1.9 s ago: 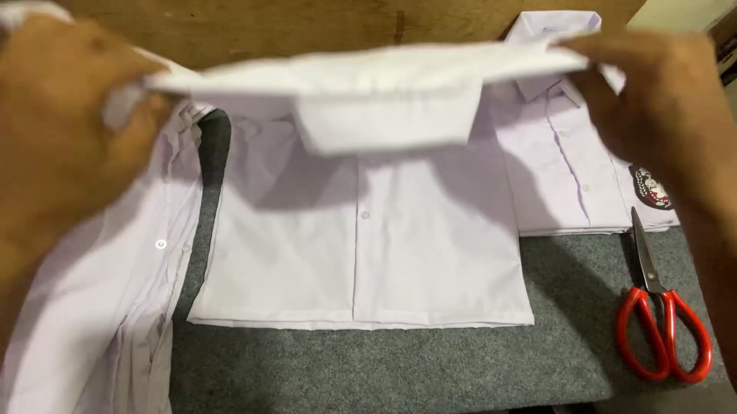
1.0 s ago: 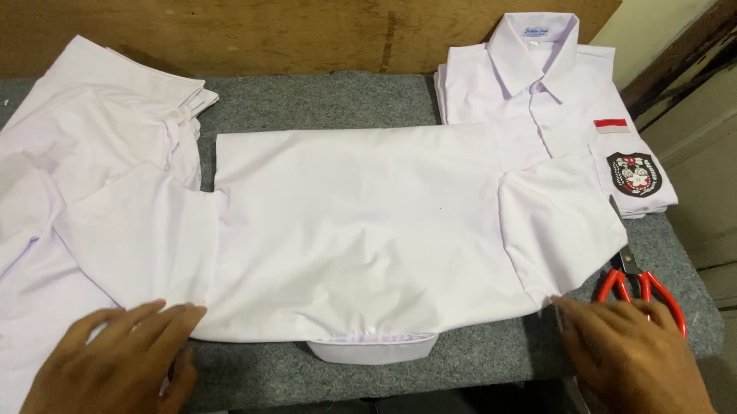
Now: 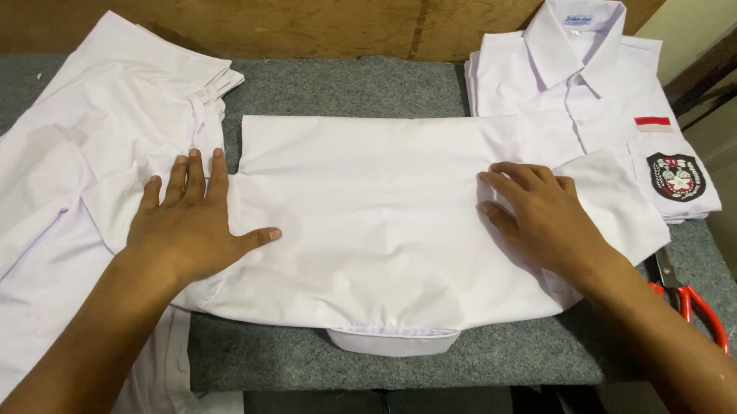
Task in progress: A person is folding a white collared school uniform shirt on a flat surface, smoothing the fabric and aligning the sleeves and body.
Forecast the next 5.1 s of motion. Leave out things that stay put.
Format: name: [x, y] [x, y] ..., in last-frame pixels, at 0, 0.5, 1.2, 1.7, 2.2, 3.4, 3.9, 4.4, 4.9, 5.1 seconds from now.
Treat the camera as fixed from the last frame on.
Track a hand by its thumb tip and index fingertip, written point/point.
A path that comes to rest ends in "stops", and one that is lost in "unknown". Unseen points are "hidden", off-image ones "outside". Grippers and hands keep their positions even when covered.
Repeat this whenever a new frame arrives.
white short-sleeved uniform shirt: [378, 213] [385, 211] [379, 210] [379, 211] [373, 210] [384, 211] [390, 222] [390, 224] [443, 230] [416, 236]
left hand: [279, 230]/[221, 150] [304, 157]/[264, 97] [285, 175]/[249, 125] [285, 178]/[249, 127] [283, 171]/[246, 117] [371, 350]/[380, 292] [305, 368]/[272, 342] [305, 338]/[297, 311] [240, 155]/[232, 131] [250, 111]/[253, 87]
right hand: [488, 210]/[482, 179] [502, 178]/[495, 183] [522, 198]/[513, 177] [476, 203]/[484, 206] unknown

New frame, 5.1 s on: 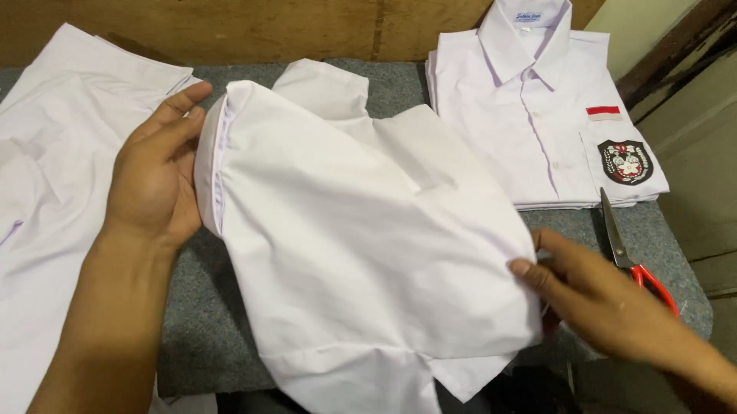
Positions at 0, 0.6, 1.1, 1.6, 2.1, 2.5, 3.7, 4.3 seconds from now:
white short-sleeved uniform shirt: [374, 236] [348, 265] [312, 302] [331, 302] [332, 337] [340, 325] [365, 288] [376, 277]
left hand: [204, 123]/[208, 100] [206, 199]/[202, 169] [198, 194]/[199, 180] [172, 210]/[173, 235] [266, 210]/[277, 220] [280, 196]/[286, 190] [97, 133]/[112, 134] [218, 114]/[211, 126]
right hand: [516, 265]/[509, 274] [512, 358]/[486, 326] [473, 283]/[471, 234] [542, 285]/[550, 277] [497, 320]/[508, 313] [540, 338]/[556, 328] [667, 165]/[664, 157] [563, 126]/[565, 137]

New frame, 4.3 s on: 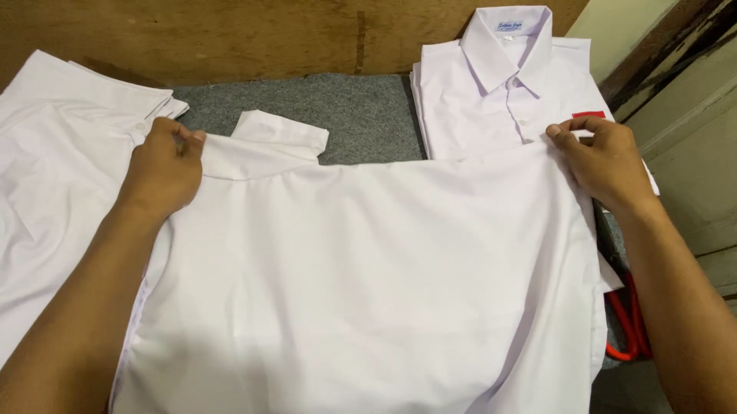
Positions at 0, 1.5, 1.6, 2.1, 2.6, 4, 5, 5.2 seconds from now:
white short-sleeved uniform shirt: [368, 293] [360, 303] [360, 303] [359, 300] [368, 300] [372, 286] [358, 286] [360, 280]
red-handled scissors: [624, 310] [624, 310] [624, 310] [621, 280] [622, 110] [540, 104] stops
left hand: [197, 133]/[189, 145] [183, 151]/[176, 134] [184, 149]/[178, 136] [185, 151]/[185, 144] [182, 161]/[191, 135] [194, 139]/[162, 176] [192, 141]/[183, 173] [195, 142]/[167, 173]

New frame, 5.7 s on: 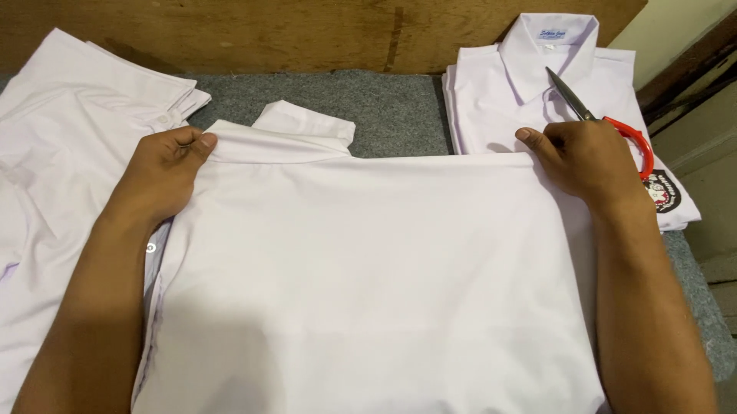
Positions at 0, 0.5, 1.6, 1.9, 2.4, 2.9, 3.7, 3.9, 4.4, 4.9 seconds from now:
white short-sleeved uniform shirt: [374, 293] [379, 295] [400, 295] [400, 310] [410, 319] [405, 319] [407, 319] stops
left hand: [213, 135]/[222, 154] [221, 121]/[227, 156] [254, 95]/[262, 101] [232, 206]/[237, 184] [229, 298]/[251, 268] [191, 233]/[239, 189] [200, 202]/[216, 198] [200, 232]/[212, 205] [193, 246]/[212, 210] outside/[327, 309]
right hand: [522, 130]/[563, 168] [548, 121]/[576, 156] [615, 168]/[597, 172] [621, 202]/[619, 190] [617, 239]/[603, 218] [473, 234]/[457, 207] [564, 203]/[559, 187] [577, 223]/[581, 209] [630, 213]/[644, 195] [552, 243]/[552, 195]

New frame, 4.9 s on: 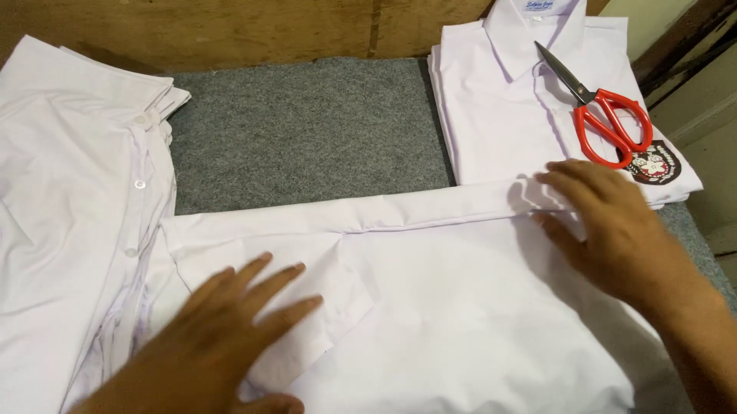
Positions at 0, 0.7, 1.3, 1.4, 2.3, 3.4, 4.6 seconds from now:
left hand: [299, 411]/[315, 304] [216, 225]/[214, 212] [162, 262]/[213, 197] [174, 255]/[214, 204] [153, 214]/[186, 206] [267, 339]/[289, 326] [144, 227]/[175, 219]
right hand: [545, 224]/[542, 174] [531, 242]/[521, 190] [625, 196]/[606, 181] [620, 188]/[602, 173] [625, 194]/[604, 176] [595, 204]/[592, 194] [605, 194]/[594, 189]

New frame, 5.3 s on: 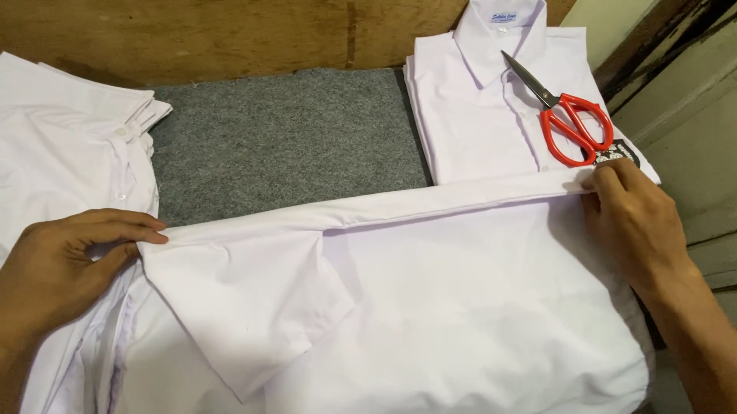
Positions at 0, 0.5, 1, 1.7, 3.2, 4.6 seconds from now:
white short-sleeved uniform shirt: [386, 308] [384, 299] [375, 285] [369, 277] [383, 289] [380, 283]
left hand: [140, 247]/[162, 237] [181, 277]/[198, 195] [182, 178]/[182, 196] [233, 156]/[229, 132] [442, 154]/[410, 164] [434, 149]/[419, 168]
right hand: [601, 186]/[594, 187] [595, 143]/[593, 158] [576, 137]/[578, 169] [578, 124]/[586, 161] [584, 121]/[587, 159] [585, 121]/[581, 139]

